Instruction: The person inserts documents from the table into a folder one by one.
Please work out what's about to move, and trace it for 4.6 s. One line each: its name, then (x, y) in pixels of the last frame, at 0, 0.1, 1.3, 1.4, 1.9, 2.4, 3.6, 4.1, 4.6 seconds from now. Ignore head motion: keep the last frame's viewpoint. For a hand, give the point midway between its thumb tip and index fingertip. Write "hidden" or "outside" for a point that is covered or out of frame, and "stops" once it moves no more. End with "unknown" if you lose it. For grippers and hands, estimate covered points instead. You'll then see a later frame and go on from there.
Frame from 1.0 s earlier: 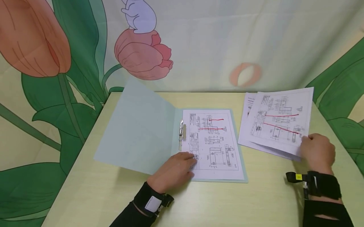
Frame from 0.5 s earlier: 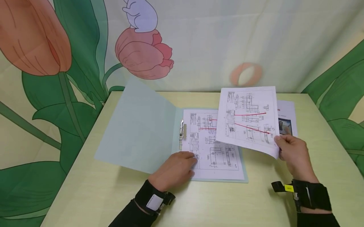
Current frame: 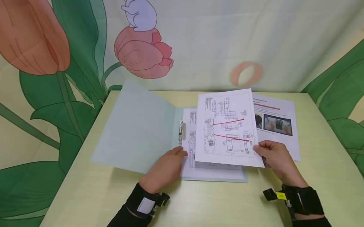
technical drawing sheet with diverging red lines: (226, 129) (222, 132) (211, 141) stops
left hand: (183, 157) (181, 157) (179, 156) (180, 156) (179, 157) (181, 154) (194, 164) stops
right hand: (250, 146) (246, 148) (235, 155) (234, 155) (234, 156) (234, 156) (280, 145) (288, 144) (294, 145)

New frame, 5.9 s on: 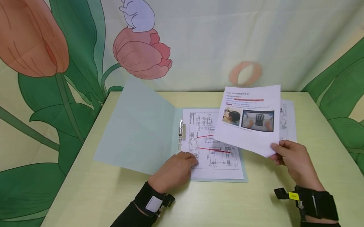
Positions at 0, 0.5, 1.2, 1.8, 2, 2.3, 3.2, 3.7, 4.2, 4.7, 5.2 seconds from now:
instruction sheet with red highlight and two small photos: (249, 120) (225, 137) (222, 139) (212, 142) stops
technical drawing sheet with two nearly parallel red lines: (287, 123) (287, 123) (287, 123) (287, 123) (287, 123) (287, 123) (287, 123) (287, 123) (287, 123) (273, 122) (274, 123)
left hand: (193, 162) (193, 163) (183, 154) (179, 155) (179, 155) (179, 156) (184, 159) (191, 163) stops
right hand: (268, 143) (251, 156) (246, 159) (237, 162) (236, 162) (234, 162) (237, 160) (245, 154) (272, 142) (286, 144) (296, 143)

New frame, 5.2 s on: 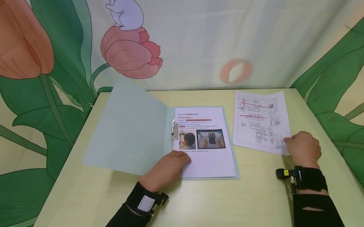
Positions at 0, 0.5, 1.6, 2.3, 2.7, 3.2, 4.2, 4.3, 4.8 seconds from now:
technical drawing sheet with two nearly parallel red lines: (262, 122) (264, 120) (224, 127) (220, 136) (209, 140) (203, 140) stops
left hand: (184, 161) (184, 162) (184, 162) (178, 157) (178, 156) (178, 156) (182, 157) (184, 159) (184, 161)
right hand: (286, 139) (293, 138) (250, 145) (244, 153) (236, 156) (229, 157) (228, 157) (228, 157) (251, 142)

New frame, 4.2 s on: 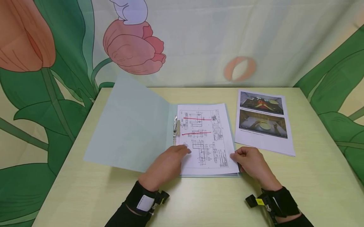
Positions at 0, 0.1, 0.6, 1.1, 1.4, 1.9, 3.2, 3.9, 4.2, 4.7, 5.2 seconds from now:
sheet with two large color photos: (263, 122) (263, 122) (263, 122) (263, 122) (267, 121) (268, 121) (268, 120) (266, 116) (270, 111) (229, 124) (209, 137)
right hand: (230, 156) (230, 155) (253, 141) (274, 141) (279, 140) (281, 140) (284, 142) (285, 137) (283, 136) (250, 146) (234, 154)

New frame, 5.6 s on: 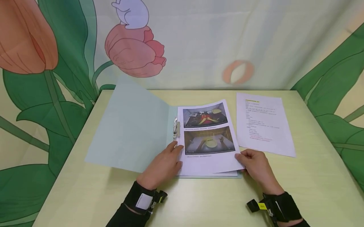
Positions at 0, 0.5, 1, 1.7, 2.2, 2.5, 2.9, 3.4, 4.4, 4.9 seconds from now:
text sheet with yellow highlighted heading: (264, 123) (264, 123) (264, 123) (264, 123) (264, 123) (266, 122) (264, 123) (264, 123) (265, 125) (272, 120)
left hand: (181, 152) (180, 151) (176, 150) (185, 155) (185, 157) stops
right hand: (233, 156) (230, 159) (229, 159) (252, 146) (277, 139) (280, 139) (279, 140) (280, 140) (292, 142) (297, 137)

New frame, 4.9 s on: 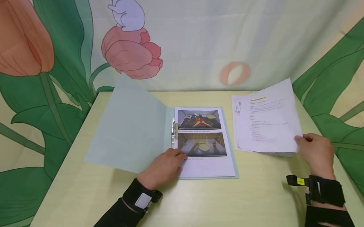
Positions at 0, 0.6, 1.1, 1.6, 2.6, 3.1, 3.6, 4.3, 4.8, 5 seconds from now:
text sheet with yellow highlighted heading: (268, 120) (241, 114) (218, 135) (210, 140) (201, 140) stops
left hand: (183, 160) (183, 159) (179, 157) (178, 156) (171, 149) (180, 155) (182, 159) stops
right hand: (294, 137) (258, 142) (241, 156) (233, 159) (226, 158) (226, 159) (230, 159) (261, 141) (272, 139) (273, 139)

